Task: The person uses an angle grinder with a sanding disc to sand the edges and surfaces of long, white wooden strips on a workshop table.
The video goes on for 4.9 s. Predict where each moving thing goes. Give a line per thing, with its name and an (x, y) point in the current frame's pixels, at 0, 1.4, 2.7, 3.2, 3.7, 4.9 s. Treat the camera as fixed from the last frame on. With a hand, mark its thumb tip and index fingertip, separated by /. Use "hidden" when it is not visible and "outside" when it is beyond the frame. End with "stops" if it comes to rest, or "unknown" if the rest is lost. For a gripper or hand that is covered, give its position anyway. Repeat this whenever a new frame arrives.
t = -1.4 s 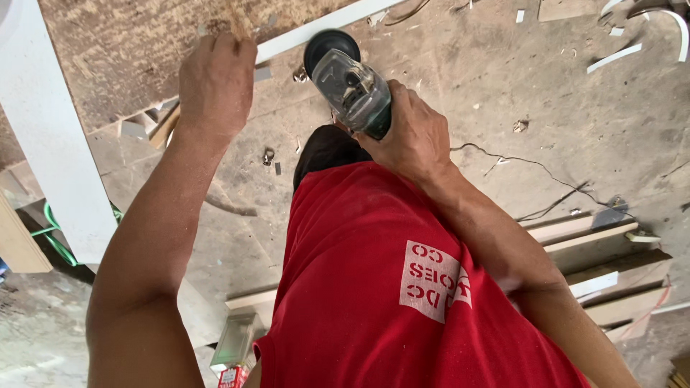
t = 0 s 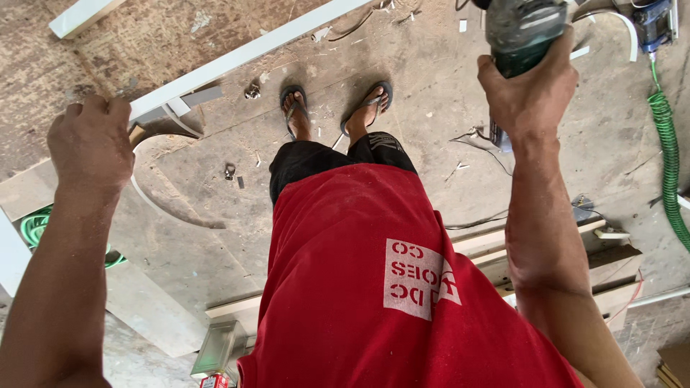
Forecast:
angle grinder with sanding disc: (520, 48) (577, 7) outside outside outside outside
long white wooden strip: (253, 51) (337, 5) outside outside outside outside
left hand: (111, 133)/(115, 116) (227, 67)/(232, 52) (314, 22)/(318, 17) (311, 18)/(308, 21) (378, 30)/outside (412, 32)/outside
right hand: (486, 57)/(539, 35) (538, 34)/outside (564, 27)/outside outside outside outside

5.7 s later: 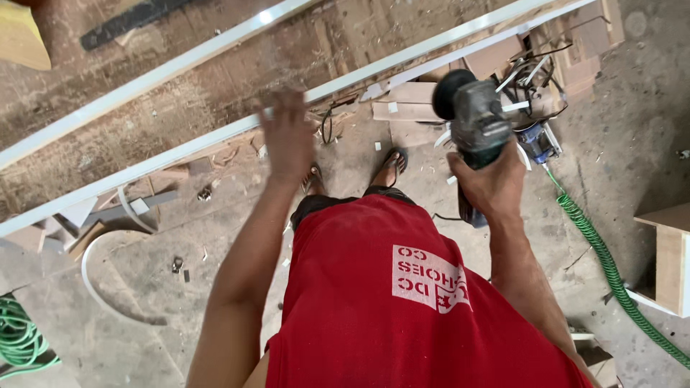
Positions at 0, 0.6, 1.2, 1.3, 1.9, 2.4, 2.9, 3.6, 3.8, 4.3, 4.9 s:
angle grinder with sanding disc: (478, 142) (342, 137) (390, 117) (406, 110) (424, 104) (376, 117) (479, 80) (567, 49) (590, 42) (644, 28) (640, 130)
long white wooden strip: (296, 101) (270, 113) (272, 111) (277, 109) (275, 108) (276, 109) (303, 103) (317, 104) (316, 103) (307, 105) (298, 97)
left hand: (311, 120)/(301, 90) (271, 121)/(262, 110) (272, 119)/(263, 110) (272, 119)/(263, 108) (273, 117)/(263, 107) (273, 118)/(263, 109) (266, 122)/(260, 116) (253, 130)/(250, 121) (249, 134)/(248, 120) (254, 135)/(251, 123) (404, 95)/(386, 59)
right hand: (449, 155)/(490, 141) (342, 166)/(362, 132) (382, 146)/(408, 120) (395, 139)/(423, 115) (410, 131)/(442, 113) (376, 147)/(398, 117) (465, 107)/(498, 85) (545, 72)/(584, 49) (561, 61)/(600, 42) (616, 35)/(646, 31) (639, 113)/(627, 122)

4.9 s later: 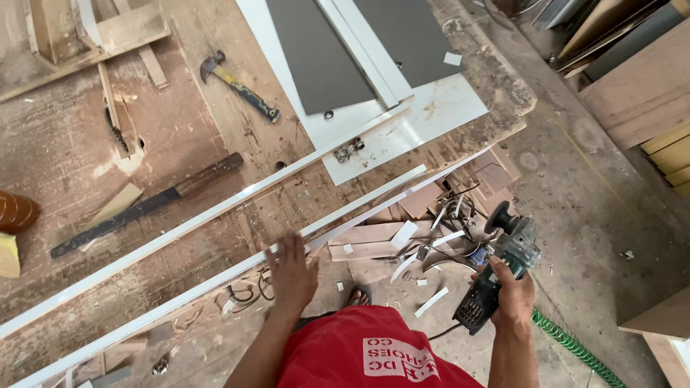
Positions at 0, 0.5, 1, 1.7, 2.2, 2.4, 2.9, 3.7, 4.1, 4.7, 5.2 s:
angle grinder with sanding disc: (500, 269) (498, 257) (484, 275) (468, 289) (468, 304) (469, 307) (471, 303) (460, 300) (463, 303) (470, 311) (474, 318)
long white wooden strip: (216, 281) (247, 270) (220, 279) (207, 283) (196, 265) (188, 265) (180, 272) (173, 277) (180, 275) (208, 239) (208, 239)
long white wooden strip: (194, 223) (194, 223) (194, 223) (194, 223) (194, 223) (194, 223) (194, 223) (194, 223) (194, 223) (209, 223) (200, 247)
left hand: (319, 260)/(299, 236) (359, 258)/(355, 249) (233, 295)/(228, 268) (214, 288)/(207, 275) (210, 271)/(203, 260) (205, 266)/(200, 256) (170, 286)/(165, 273) (200, 278)/(196, 269) (193, 279)/(184, 270) (165, 251)/(157, 245) (164, 266)/(156, 264)
right hand: (491, 258)/(492, 263) (514, 244)/(489, 232) (500, 273)/(482, 255) (481, 287)/(465, 266) (484, 302)/(466, 280) (486, 307)/(470, 283) (486, 301)/(468, 280) (474, 297)/(457, 279) (479, 301)/(460, 283) (484, 310)/(468, 290) (490, 317)/(474, 299)

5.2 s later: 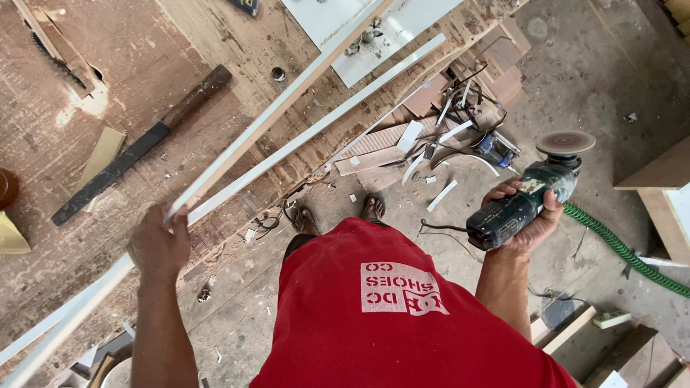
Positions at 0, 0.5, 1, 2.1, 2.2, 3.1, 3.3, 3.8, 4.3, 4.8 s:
angle grinder with sanding disc: (526, 199) (515, 189) (516, 199) (527, 166) (527, 156) (527, 132) (524, 134) (538, 132) (525, 136) (523, 161)
long white wooden strip: (205, 183) (217, 179) (225, 192) (249, 187) (259, 191) (302, 210) (303, 207) (301, 206) (250, 217) (223, 209)
left hand: (182, 208)/(172, 208) (190, 210)/(177, 206) (191, 234)/(170, 225) (346, 115)/(333, 105) (350, 127)/(334, 119) (375, 166)/(369, 150) (373, 165)/(366, 150) (374, 165)/(369, 151) (365, 147)/(364, 131) (319, 161)/(306, 143)
right hand: (546, 195)/(523, 181) (534, 182)/(505, 167) (534, 194)/(511, 177) (526, 166)/(507, 158) (524, 160)/(506, 151) (519, 142)/(508, 135) (518, 143)/(507, 138) (527, 139)/(517, 136) (524, 135)/(506, 137) (522, 156)/(500, 156)

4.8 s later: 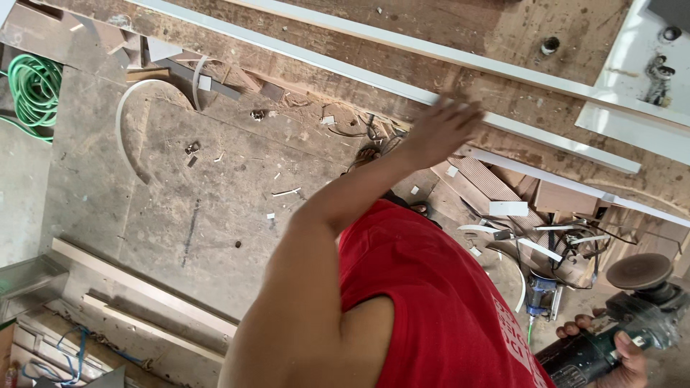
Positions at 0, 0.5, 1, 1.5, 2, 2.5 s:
angle grinder with sanding disc: (612, 339) (581, 278) (552, 259) (473, 303) (442, 311) (378, 219)
long white wooden strip: (372, 80) (342, 73) (327, 70) (351, 71) (31, 26) (44, 64)
left hand: (475, 139)/(485, 116) (265, 54)/(253, 30) (226, 47)/(220, 33) (221, 95)/(214, 103) (101, 50)/(41, 19) (26, 40)/(48, 65)
right hand: (620, 337)/(597, 313) (605, 278)/(577, 253) (573, 256)/(546, 232) (480, 310)/(472, 285) (443, 315)/(440, 293) (357, 223)/(370, 204)

